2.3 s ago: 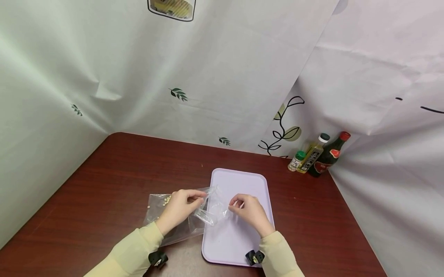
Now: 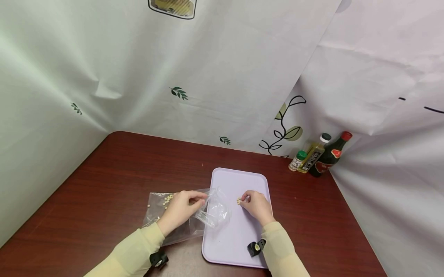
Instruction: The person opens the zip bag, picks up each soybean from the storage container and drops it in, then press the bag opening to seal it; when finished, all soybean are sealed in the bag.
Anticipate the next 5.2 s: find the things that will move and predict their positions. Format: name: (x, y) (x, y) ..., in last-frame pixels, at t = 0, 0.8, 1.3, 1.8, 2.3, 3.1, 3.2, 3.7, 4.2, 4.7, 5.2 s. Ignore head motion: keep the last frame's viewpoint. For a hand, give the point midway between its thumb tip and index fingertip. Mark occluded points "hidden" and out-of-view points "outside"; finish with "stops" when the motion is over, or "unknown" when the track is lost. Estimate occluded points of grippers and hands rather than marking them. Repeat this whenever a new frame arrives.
small yellow soybean: (240, 199) (237, 201) (232, 207) (230, 208) hidden hidden hidden hidden hidden hidden hidden
right hand: (239, 205) (236, 207) (231, 210) (228, 211) (233, 209) (241, 205) (241, 204) (239, 201) (238, 204) stops

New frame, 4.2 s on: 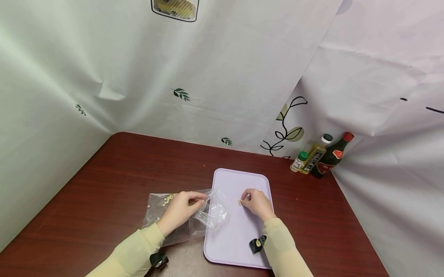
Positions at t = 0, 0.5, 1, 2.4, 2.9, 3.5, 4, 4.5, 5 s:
right hand: (239, 204) (241, 205) (238, 207) (237, 208) (240, 208) (239, 208) (239, 209) (239, 209) (229, 211)

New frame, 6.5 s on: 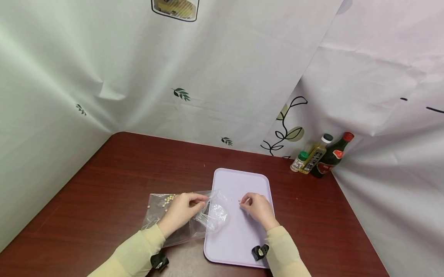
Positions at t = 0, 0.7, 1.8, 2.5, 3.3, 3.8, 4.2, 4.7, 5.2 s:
small yellow soybean: (240, 202) (240, 202) (235, 204) (228, 208) hidden hidden hidden hidden hidden
right hand: (239, 208) (238, 206) (233, 207) (227, 210) (230, 208) (235, 206) stops

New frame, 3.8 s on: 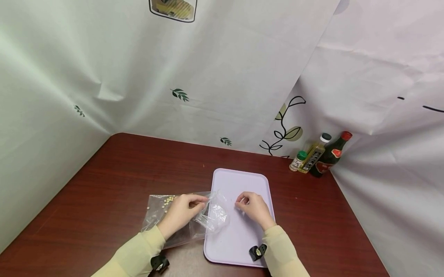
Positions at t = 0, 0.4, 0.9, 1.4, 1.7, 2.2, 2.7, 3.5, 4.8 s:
small yellow soybean: hidden hidden (238, 201) (237, 202) (233, 202) (227, 207) hidden hidden hidden
left hand: (202, 205) (202, 205) (201, 205) (201, 206) (201, 206) (201, 205) (201, 202) (206, 215) (201, 234)
right hand: (234, 206) (237, 205) (236, 203) (236, 205) (232, 206) (225, 210) (229, 203) (220, 207) (224, 206)

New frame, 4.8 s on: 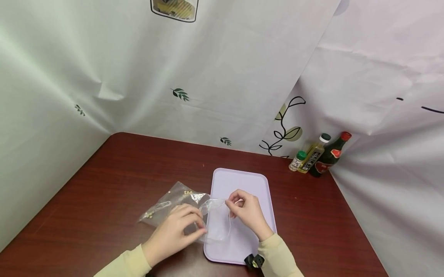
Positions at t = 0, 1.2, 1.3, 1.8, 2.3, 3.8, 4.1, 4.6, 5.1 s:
clear plastic zip bag: (187, 212) (198, 202) (198, 201) (195, 198) (192, 197) (190, 199) (188, 199) (182, 200) (183, 201)
left hand: (201, 233) (186, 220) (183, 216) (172, 208) (163, 201) (178, 203) (195, 209) (205, 217) (208, 221)
right hand: (224, 206) (230, 205) (231, 204) (230, 206) (226, 209) (221, 213) (216, 216) (212, 219) (212, 221)

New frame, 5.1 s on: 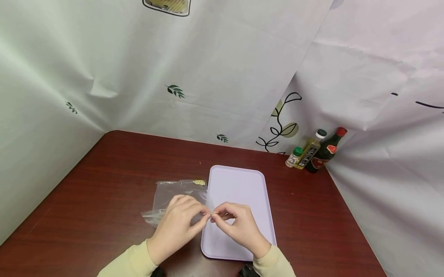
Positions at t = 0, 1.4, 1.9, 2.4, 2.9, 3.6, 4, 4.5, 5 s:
clear plastic zip bag: (178, 199) (176, 219) (180, 223) (183, 224) stops
left hand: (204, 219) (201, 223) (193, 225) (184, 225) (174, 223) (154, 221) (143, 219) (134, 219) (128, 218)
right hand: (208, 219) (212, 224) (218, 227) (222, 226) (226, 225) (230, 220) (229, 219) unknown

